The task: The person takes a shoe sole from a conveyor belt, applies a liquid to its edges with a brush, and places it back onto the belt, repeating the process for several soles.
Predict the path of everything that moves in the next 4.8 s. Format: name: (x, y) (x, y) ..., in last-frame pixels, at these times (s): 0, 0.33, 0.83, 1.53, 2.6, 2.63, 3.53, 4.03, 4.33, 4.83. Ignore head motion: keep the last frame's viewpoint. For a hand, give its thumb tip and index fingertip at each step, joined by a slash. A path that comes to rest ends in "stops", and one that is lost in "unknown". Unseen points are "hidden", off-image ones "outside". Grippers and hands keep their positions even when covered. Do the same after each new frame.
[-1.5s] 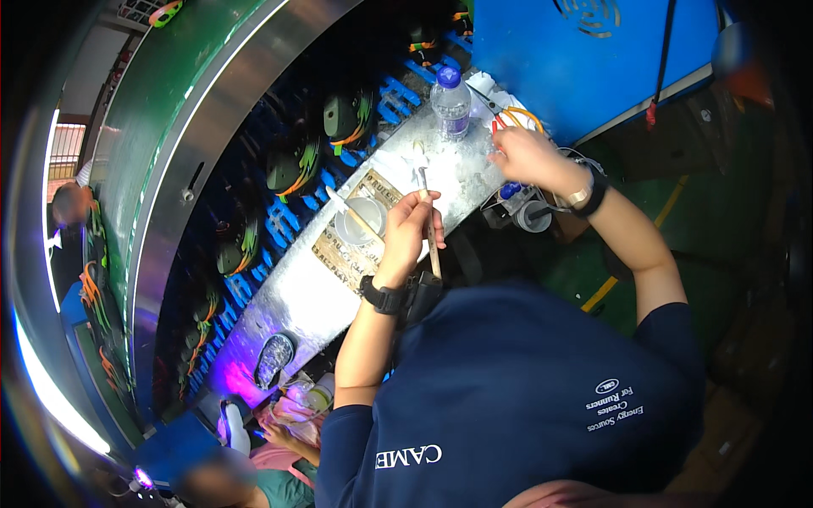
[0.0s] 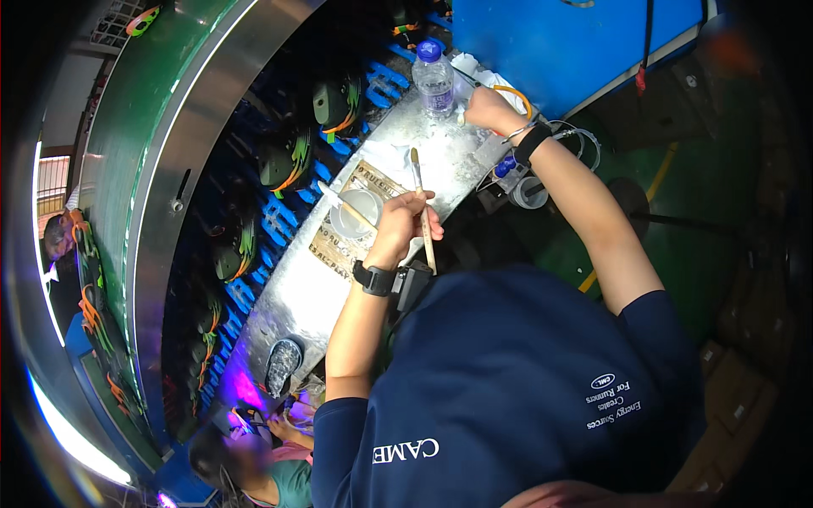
thin wooden brush: (422, 210) (431, 198) (437, 142) (410, 137) stops
wooden brush with white-wrapped tip: (348, 207) (348, 207) (348, 207) (343, 231) (368, 189) (374, 190) (361, 196) (341, 193) (277, 229) (249, 247)
black sole with orange and green trim: hidden hidden hidden (75, 296) (110, 283) (111, 280) (268, 373) (258, 360) (266, 367) (267, 379)
left hand: (422, 197)/(434, 199) (423, 180)/(436, 182) (436, 190)/(437, 186) (209, 332)/(205, 324) (110, 263)/(96, 277) (111, 257)/(99, 272) (251, 349)/(280, 320) (245, 335)/(267, 304) (243, 326)/(266, 295) (249, 325)/(269, 295)
right hand: (469, 113)/(477, 110) (472, 132)/(485, 135) (445, 177)/(449, 159) (359, 209)/(347, 211) (373, 182)/(372, 172) (380, 185)/(376, 174) (366, 201)/(370, 195) (345, 206)/(348, 205) (293, 226)/(293, 222) (272, 241)/(268, 239)

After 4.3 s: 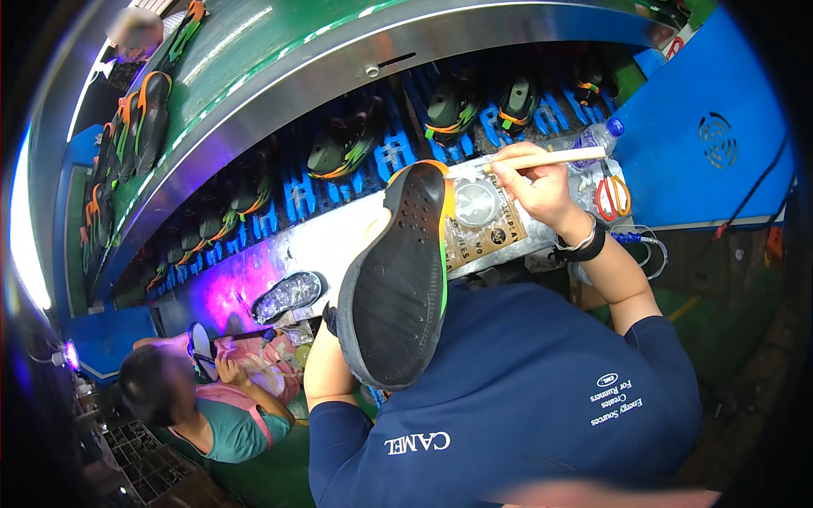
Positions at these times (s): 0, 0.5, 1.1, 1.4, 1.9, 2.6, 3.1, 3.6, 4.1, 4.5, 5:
wooden brush with white-wrapped tip: (531, 160) (510, 152) (530, 183) (533, 165) (525, 172) (527, 202) (537, 260) (647, 186) (651, 151) (706, 231) (695, 224)
black sole with orange and green trim: (398, 276) (399, 288) (407, 278) (413, 283) (413, 279) (409, 276) (407, 273) (374, 208) (459, 206) outside outside
left hand: (358, 222)/(401, 209) (375, 224)/(409, 211) (392, 214)/(413, 201) (404, 211)/(420, 193) (404, 206)/(420, 200) (410, 199)/(416, 180) (409, 193)/(413, 174) (355, 144)/(402, 144) (404, 123)/(449, 123) unknown
right hand: (497, 168)/(496, 166) (476, 165)/(473, 160) (501, 196)/(495, 194) (506, 173)/(502, 168) (496, 180)/(490, 176) (495, 214)/(488, 211) (503, 280)/(496, 275) (619, 183)/(615, 171) (602, 139)/(604, 130) (689, 227)/(690, 217) (679, 220)/(679, 211)

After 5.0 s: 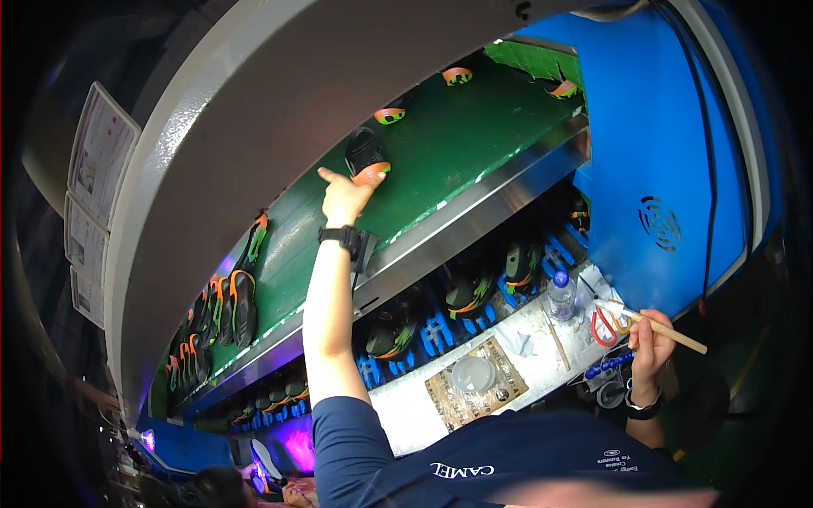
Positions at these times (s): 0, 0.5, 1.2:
wooden brush with white-wrapped tip: (650, 325) (630, 319) (558, 339)
black sole with orange and green trim: (366, 154) (347, 160) (320, 169)
black sole with orange and green trim: (244, 307) (244, 307) (225, 307)
left hand: (380, 179)/(319, 178) (364, 225)/(339, 204) (214, 317)/(191, 332)
right hand: (645, 323)/(645, 314) (625, 315)/(623, 306) (551, 337)/(550, 325)

